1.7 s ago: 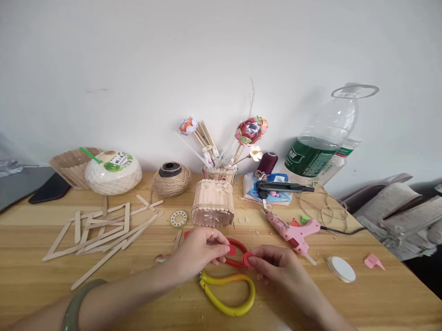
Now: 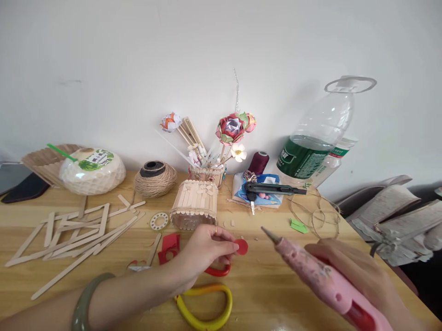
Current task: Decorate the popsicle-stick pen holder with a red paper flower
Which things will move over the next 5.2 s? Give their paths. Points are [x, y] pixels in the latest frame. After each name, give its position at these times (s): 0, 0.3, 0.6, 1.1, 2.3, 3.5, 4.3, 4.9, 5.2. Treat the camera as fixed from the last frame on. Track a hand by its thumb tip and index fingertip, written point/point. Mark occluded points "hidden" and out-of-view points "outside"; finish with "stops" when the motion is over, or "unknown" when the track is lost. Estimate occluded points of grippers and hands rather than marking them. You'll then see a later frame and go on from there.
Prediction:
pink hot glue gun: [327, 284] [301, 293] [299, 293] [298, 293] [302, 295] [267, 248] stops
red paper circle: [241, 246] [240, 245] [239, 244] [239, 245] [237, 244] [236, 247] [229, 250] stops
left hand: [240, 245]/[236, 243] [239, 244]/[237, 244] [238, 244]/[236, 244] [240, 246]/[238, 245] [235, 244]/[235, 245] [239, 250]/[231, 253] [229, 251]/[226, 258] [229, 252]/[232, 263] [229, 252]/[233, 263]
right hand: [313, 268]/[303, 263] [299, 276]/[298, 285] [301, 277]/[301, 288] [301, 266]/[298, 283] [307, 269]/[306, 287] [239, 253]/[241, 262] [253, 248]/[250, 253] [249, 273]/[235, 266] [247, 280]/[232, 267]

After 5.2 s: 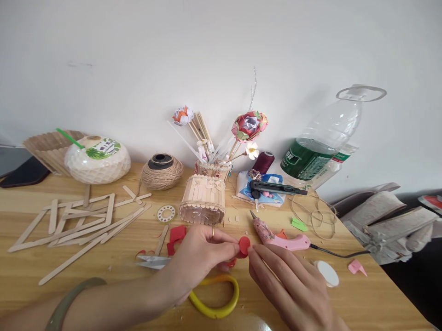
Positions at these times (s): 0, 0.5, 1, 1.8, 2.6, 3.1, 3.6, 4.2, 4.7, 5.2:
pink hot glue gun: [280, 242] [280, 242] [280, 242] [280, 242] [280, 242] [280, 242] [280, 242] [280, 242] [280, 242] [273, 248]
red paper circle: [244, 245] [244, 245] [242, 245] [242, 243] [239, 240] [234, 235] [230, 244] [229, 240] [233, 236] [232, 235]
red paper circle: hidden hidden hidden hidden [249, 250] [253, 243] [244, 243] [246, 242] [234, 265] [229, 270]
left hand: [244, 245]/[247, 255] [242, 249]/[247, 257] [246, 245]/[242, 249] [242, 249]/[247, 242] [240, 232]/[239, 239] [235, 231]/[231, 230] [242, 248]/[243, 246] [234, 244]/[242, 243] [236, 238]/[237, 231] [233, 237]/[231, 231]
right hand: [263, 270]/[246, 258] [268, 273]/[245, 257] [261, 253]/[249, 250] [255, 248]/[247, 250] [255, 253]/[257, 262] [251, 243]/[251, 243] [244, 243]/[242, 248] [247, 238]/[244, 246] [235, 265]/[230, 269] [283, 244]/[266, 229]

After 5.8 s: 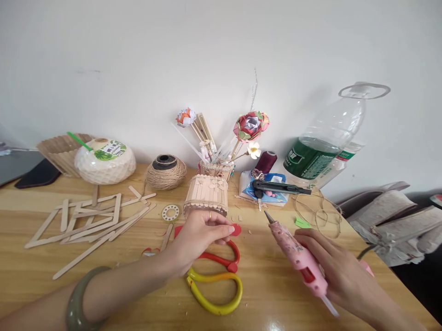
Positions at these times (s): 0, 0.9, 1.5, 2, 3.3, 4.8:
pink hot glue gun: [298, 257] [295, 280] [293, 281] [298, 281] [273, 254] [273, 254]
red paper circle: [235, 230] [237, 232] [237, 232] [238, 232] [243, 242] [241, 241]
left hand: [236, 229]/[234, 230] [235, 233]/[238, 234] [236, 234]/[240, 234] [237, 233]/[240, 232] [240, 240]/[244, 239] [238, 241]/[245, 245]
right hand: [303, 259]/[290, 245] [286, 267]/[284, 278] [287, 265]/[293, 285] [291, 268]/[295, 284] [248, 243]/[244, 252] [272, 276]/[246, 254]

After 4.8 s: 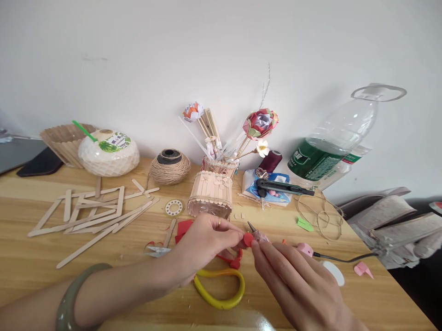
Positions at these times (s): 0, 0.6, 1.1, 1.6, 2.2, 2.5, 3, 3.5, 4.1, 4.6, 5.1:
pink hot glue gun: [282, 247] [282, 247] [282, 247] [282, 247] [282, 247] [282, 247] [282, 247] [282, 247] [282, 247] [278, 257] [278, 261]
red paper circle: [248, 239] [248, 238] [248, 240] [249, 240] [246, 240] [246, 238] [243, 231] [243, 227] [245, 232] [240, 229] [241, 229]
left hand: [245, 238]/[252, 243] [246, 236]/[249, 239] [247, 242]/[249, 246] [248, 242]/[250, 246] [246, 238]/[248, 240] [247, 238]/[243, 237] [245, 234]/[243, 231] [242, 226]/[243, 227] [243, 231]/[246, 230] [239, 228]/[239, 224] [242, 230]/[236, 229]
right hand: [282, 275]/[253, 252] [267, 240]/[258, 237] [251, 240]/[252, 255] [250, 238]/[254, 255] [257, 231]/[256, 253] [268, 228]/[266, 244] [245, 261]/[235, 262] [246, 255]/[245, 264] [248, 231]/[252, 245] [273, 250]/[266, 255] [294, 260]/[276, 247]

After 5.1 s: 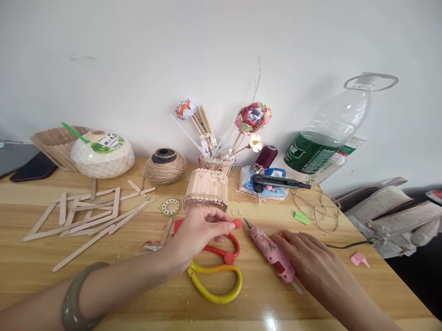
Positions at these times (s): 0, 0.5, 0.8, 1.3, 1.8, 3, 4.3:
pink hot glue gun: [274, 255] [313, 281] [296, 275] [292, 273] [290, 274] [298, 272] [273, 265]
red paper circle: [236, 224] [238, 227] [238, 227] [238, 229] [238, 229] [239, 229] [233, 212]
red paper circle: [229, 258] [229, 258] [229, 258] [229, 258] [229, 258] [229, 258] [246, 236]
left hand: [237, 225]/[231, 224] [237, 228]/[234, 228] [237, 229]/[234, 230] [237, 232]/[236, 235] [235, 233]/[236, 235] [236, 233]/[235, 234] [231, 215]/[230, 218]
right hand: [291, 253]/[273, 241] [301, 267]/[284, 262] [290, 264]/[283, 270] [287, 261]/[284, 270] [288, 263]/[294, 282] [292, 260]/[291, 269] [246, 235]/[247, 246]

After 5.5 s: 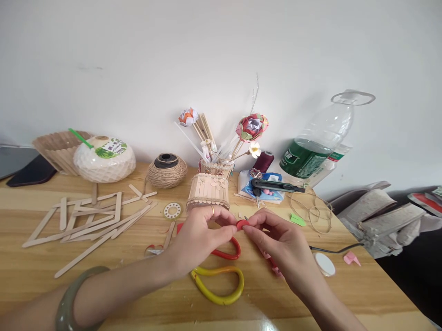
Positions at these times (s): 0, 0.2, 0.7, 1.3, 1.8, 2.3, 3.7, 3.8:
red paper circle: [241, 224] [243, 227] [243, 232] [246, 237] [246, 246] [246, 246] [244, 232] [245, 234]
left hand: [235, 228]/[238, 227] [243, 232]/[243, 227] [237, 234]/[242, 234] [238, 235]/[245, 239] [243, 239]/[249, 246] [241, 244]/[251, 249] [237, 232]/[239, 231] [239, 233]/[243, 233]
right hand: [242, 223]/[245, 233] [244, 225]/[248, 237] [248, 230]/[248, 240] [247, 238]/[247, 229] [256, 242]/[248, 252] [254, 246]/[245, 254] [265, 227]/[267, 254] [249, 232]/[252, 239]

